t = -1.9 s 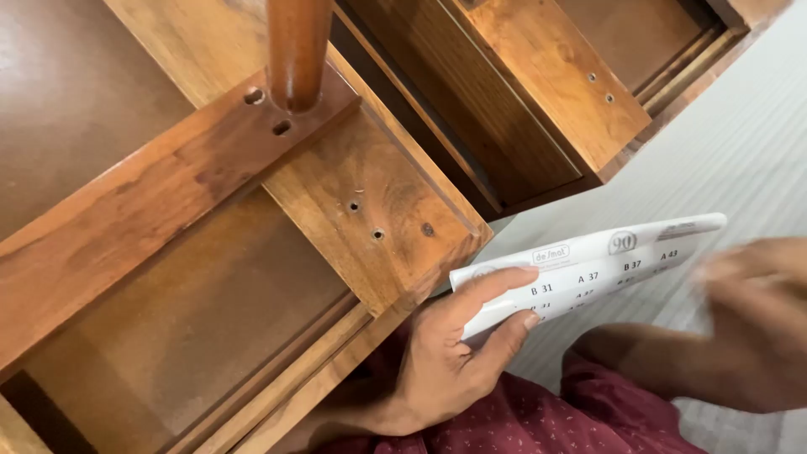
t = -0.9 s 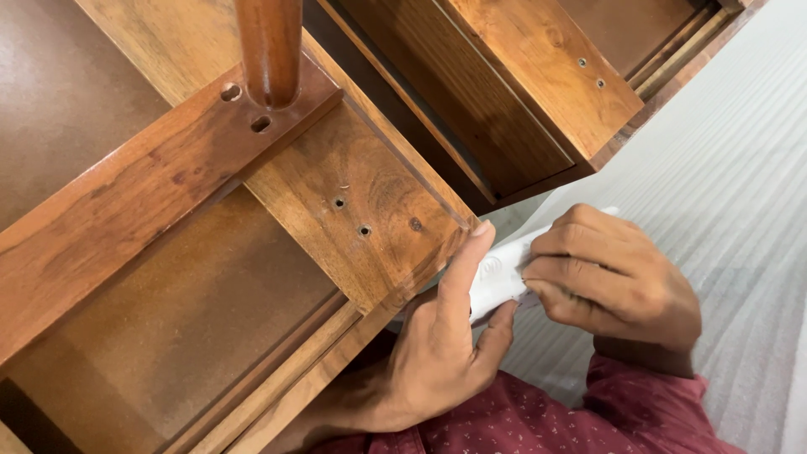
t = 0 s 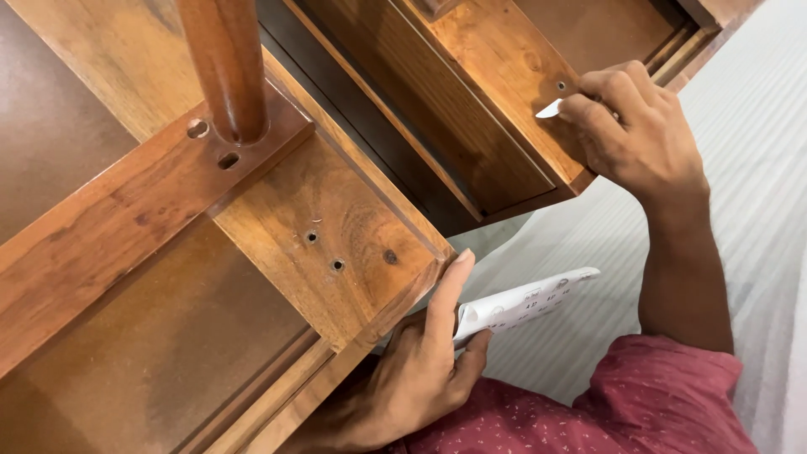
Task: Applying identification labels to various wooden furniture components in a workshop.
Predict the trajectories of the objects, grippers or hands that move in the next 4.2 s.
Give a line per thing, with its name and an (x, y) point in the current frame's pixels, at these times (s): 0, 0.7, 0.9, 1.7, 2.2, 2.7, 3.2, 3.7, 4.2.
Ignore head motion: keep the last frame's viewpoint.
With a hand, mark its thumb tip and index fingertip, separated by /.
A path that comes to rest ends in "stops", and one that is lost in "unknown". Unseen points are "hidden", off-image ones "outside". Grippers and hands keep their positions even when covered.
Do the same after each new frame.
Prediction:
white printed label sheet: (523, 303) (523, 303) (525, 305) (530, 281) (518, 258) (520, 254) (534, 263) (550, 273) (523, 221)
small white B 31 sticker: hidden hidden hidden hidden (516, 283) (518, 284) (637, 55) (570, 12) (515, 276)
left hand: (482, 342)/(456, 255) (481, 340)/(459, 255) (483, 341)/(462, 255) (491, 312)/(495, 265) (506, 311)/(506, 264) (510, 305)/(509, 260) (509, 312)/(500, 254) (520, 315)/(528, 267) (512, 267)/(517, 194)
right hand: (570, 108)/(569, 103) (583, 128)/(563, 112) (589, 128)/(557, 103) (623, 201)/(583, 179) (517, 294)/(519, 258) (516, 290)/(527, 270) (656, 68)/(660, 53) (609, 7)/outside (541, 280)/(527, 263)

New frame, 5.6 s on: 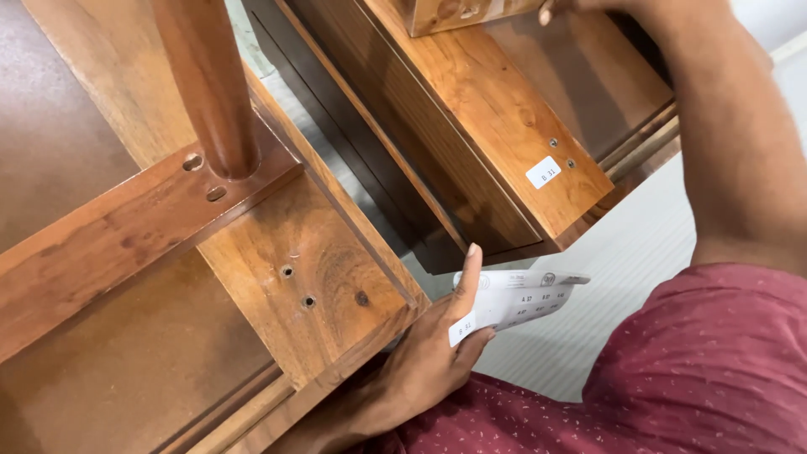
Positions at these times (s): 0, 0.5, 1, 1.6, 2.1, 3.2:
white printed label sheet: (523, 298) (526, 302) (521, 318) (518, 313) (509, 305) (515, 305)
left hand: (494, 336)/(470, 246) (494, 340)/(475, 251) (491, 346)/(483, 256) (488, 342)/(481, 257) (481, 337)/(471, 250) (484, 335)/(472, 242)

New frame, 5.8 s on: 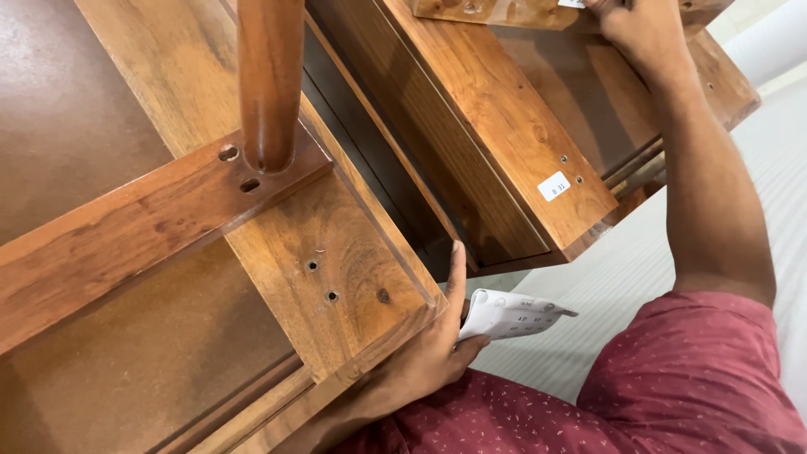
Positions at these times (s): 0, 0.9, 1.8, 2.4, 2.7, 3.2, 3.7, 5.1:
white printed label sheet: (514, 315) (511, 320) (503, 329) (492, 339) (479, 400) outside outside outside
small white B 31 sticker: (572, 4) (576, 1) outside outside (543, 6) stops
wooden crossbar with two legs: (561, 10) (558, 11) (542, 13) (496, 18) (357, 82) stops
wooden crossbar with two legs: (82, 252) (82, 252) (82, 252) (82, 252) (82, 252) (144, 229) (214, 157) (49, 199)
left hand: (485, 345)/(451, 250) (485, 350)/(459, 252) (477, 357)/(450, 263) (466, 370)/(446, 285) (434, 402)/(464, 336) outside/(367, 424) outside outside
right hand: (601, 5)/(608, 1) (590, 13)/(605, 3) (579, 21)/outside (578, 5)/outside unknown

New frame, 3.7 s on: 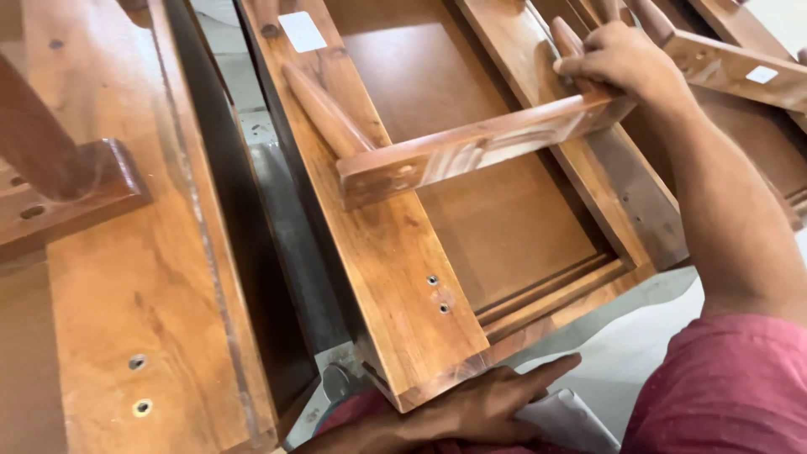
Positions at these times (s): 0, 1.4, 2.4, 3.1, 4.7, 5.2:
white printed label sheet: (567, 422) outside hidden outside hidden hidden
wooden crossbar with two legs: (485, 145) (511, 131) (536, 131) (509, 114) (395, 114) (395, 114)
left hand: (537, 435)/(573, 350) outside unknown
right hand: (562, 67)/(590, 72) (690, 80)/(664, 94) (697, 60)/(692, 53) (513, 51)/(520, 14) (733, 404)/(709, 334) outside

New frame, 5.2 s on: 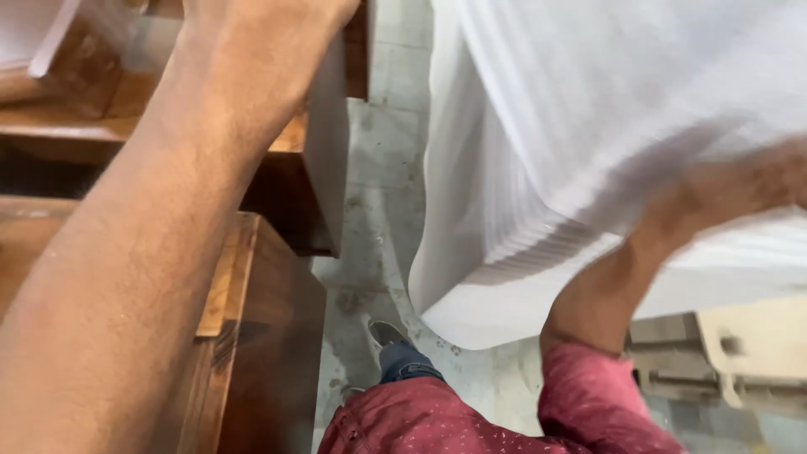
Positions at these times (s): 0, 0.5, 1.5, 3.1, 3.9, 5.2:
white printed label sheet: hidden hidden (437, 205) (369, 250) (389, 274) (355, 289)
small white B 32 sticker: hidden hidden (404, 254) hidden (241, 126) (237, 134)
right hand: (725, 144)/(794, 139) (435, 346)/(438, 328) (470, 242)/(437, 234) (390, 286)/(372, 270) (232, 113)/(234, 107) (233, 127)/(257, 98)

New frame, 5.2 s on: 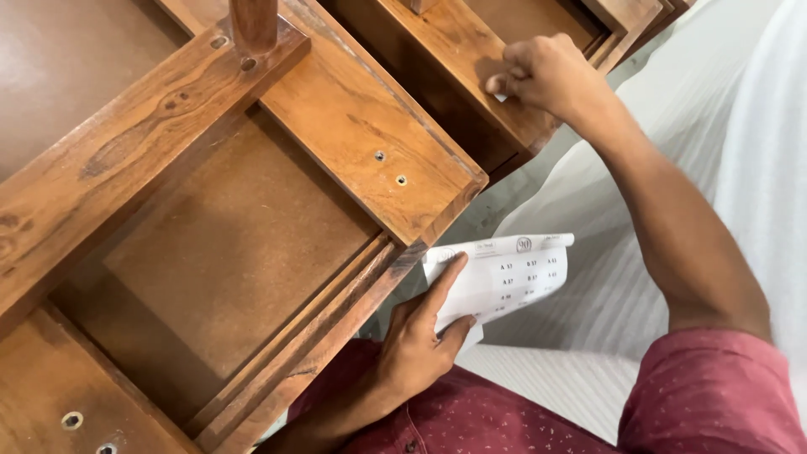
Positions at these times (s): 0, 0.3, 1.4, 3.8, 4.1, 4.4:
white printed label sheet: (498, 277) (499, 284) (526, 267) (509, 236) stops
small white B 32 sticker: hidden hidden (502, 301) outside outside outside
left hand: (472, 322)/(463, 257) (471, 327)/(462, 262) (493, 318)/(494, 281) (501, 276)/(494, 235) (498, 272)/(491, 230) (497, 270)/(491, 228)
right hand: (490, 86)/(526, 81) (508, 82)/(523, 85) (598, 188)/(634, 188) outside outside outside

